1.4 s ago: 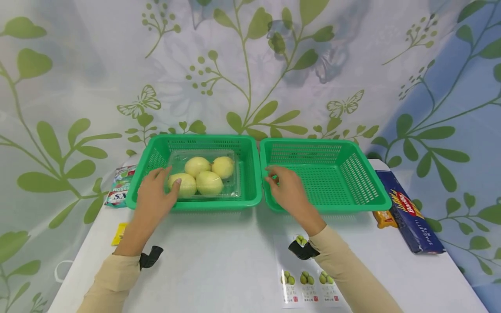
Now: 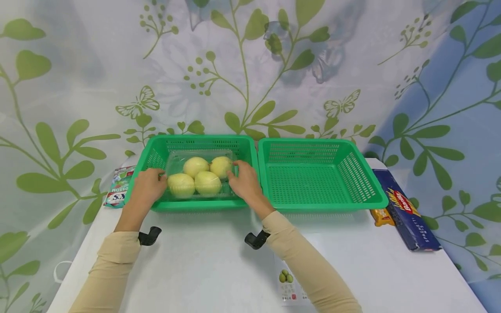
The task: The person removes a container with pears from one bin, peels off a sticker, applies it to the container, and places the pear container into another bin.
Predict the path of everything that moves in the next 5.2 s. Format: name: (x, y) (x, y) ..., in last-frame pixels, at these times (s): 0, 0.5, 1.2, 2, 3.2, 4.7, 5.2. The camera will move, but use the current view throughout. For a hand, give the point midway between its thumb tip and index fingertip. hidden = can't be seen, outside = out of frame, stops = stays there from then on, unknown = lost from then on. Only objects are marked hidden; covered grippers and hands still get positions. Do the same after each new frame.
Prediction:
left hand: (168, 173) (168, 173) (171, 171) (169, 171) (163, 176) (159, 169) (160, 167)
right hand: (233, 166) (231, 167) (232, 168) (232, 169) (235, 163) (242, 163) (243, 161)

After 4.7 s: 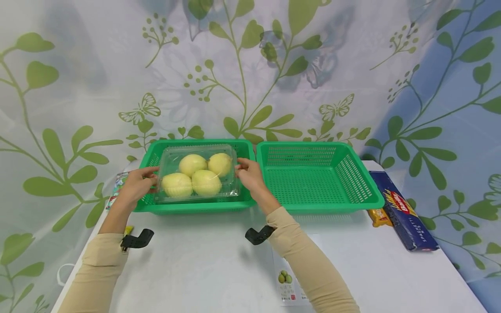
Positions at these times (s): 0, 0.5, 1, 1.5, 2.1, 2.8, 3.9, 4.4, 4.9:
clear plastic container of pears: (199, 172) (199, 171) (199, 172) (200, 172) (200, 172) (203, 170) (205, 172) (206, 176) (207, 180)
right hand: (241, 165) (241, 164) (244, 161) (245, 161) (247, 160) (251, 160) (256, 162) (257, 166) (261, 171)

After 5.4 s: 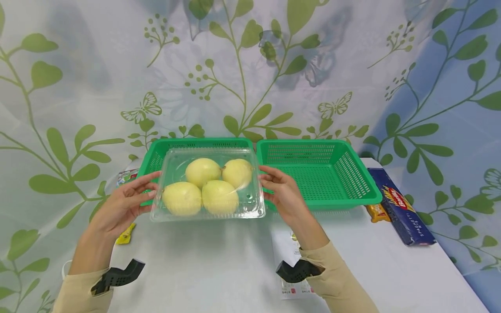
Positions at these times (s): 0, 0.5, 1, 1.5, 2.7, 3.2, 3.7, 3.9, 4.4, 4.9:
clear plastic container of pears: (209, 183) (212, 194) (213, 204) (218, 224) (223, 252) (223, 254) (223, 247) (224, 242) stops
left hand: (160, 184) (160, 194) (159, 203) (166, 223) (178, 250) (181, 254) (180, 246) (181, 242) stops
right hand: (263, 174) (268, 184) (270, 193) (274, 211) (272, 238) (272, 241) (270, 233) (270, 227) stops

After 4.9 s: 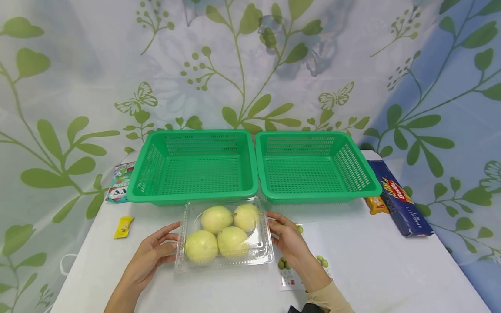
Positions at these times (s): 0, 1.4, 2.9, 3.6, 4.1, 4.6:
right hand: (270, 219) (290, 219) (301, 227) (295, 230) stops

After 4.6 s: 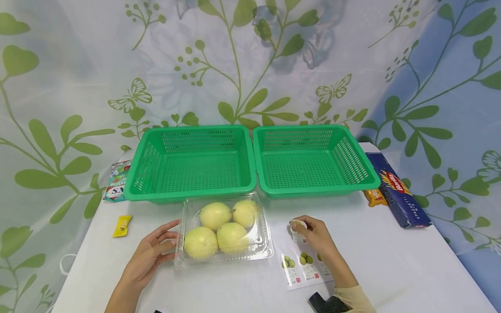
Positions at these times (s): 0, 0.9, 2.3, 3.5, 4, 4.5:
white pear label sticker: (297, 231) (297, 233) (249, 231) (224, 219) stops
left hand: (182, 231) (179, 231) (180, 233) (220, 243) (228, 248) (228, 247)
right hand: (295, 225) (296, 223) (256, 220) (229, 209) stops

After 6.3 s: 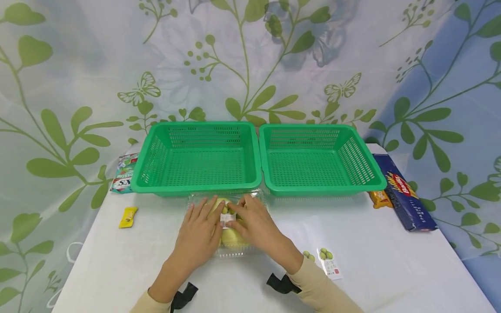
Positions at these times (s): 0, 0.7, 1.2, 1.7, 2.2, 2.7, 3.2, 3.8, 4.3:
clear plastic container of pears: (226, 225) (226, 225) (226, 225) (226, 225) (226, 225) (229, 226) (229, 235) (230, 237) (233, 235)
white pear label sticker: (227, 217) (227, 217) (227, 217) (228, 216) (228, 216) (228, 217) (229, 226) (228, 228) (234, 226)
left hand: (226, 214) (227, 214) (227, 214) (210, 215) (195, 214) (193, 218) (187, 226) stops
right hand: (230, 215) (230, 216) (230, 216) (239, 236) (267, 211) (273, 211) (274, 219) (274, 220) (284, 218)

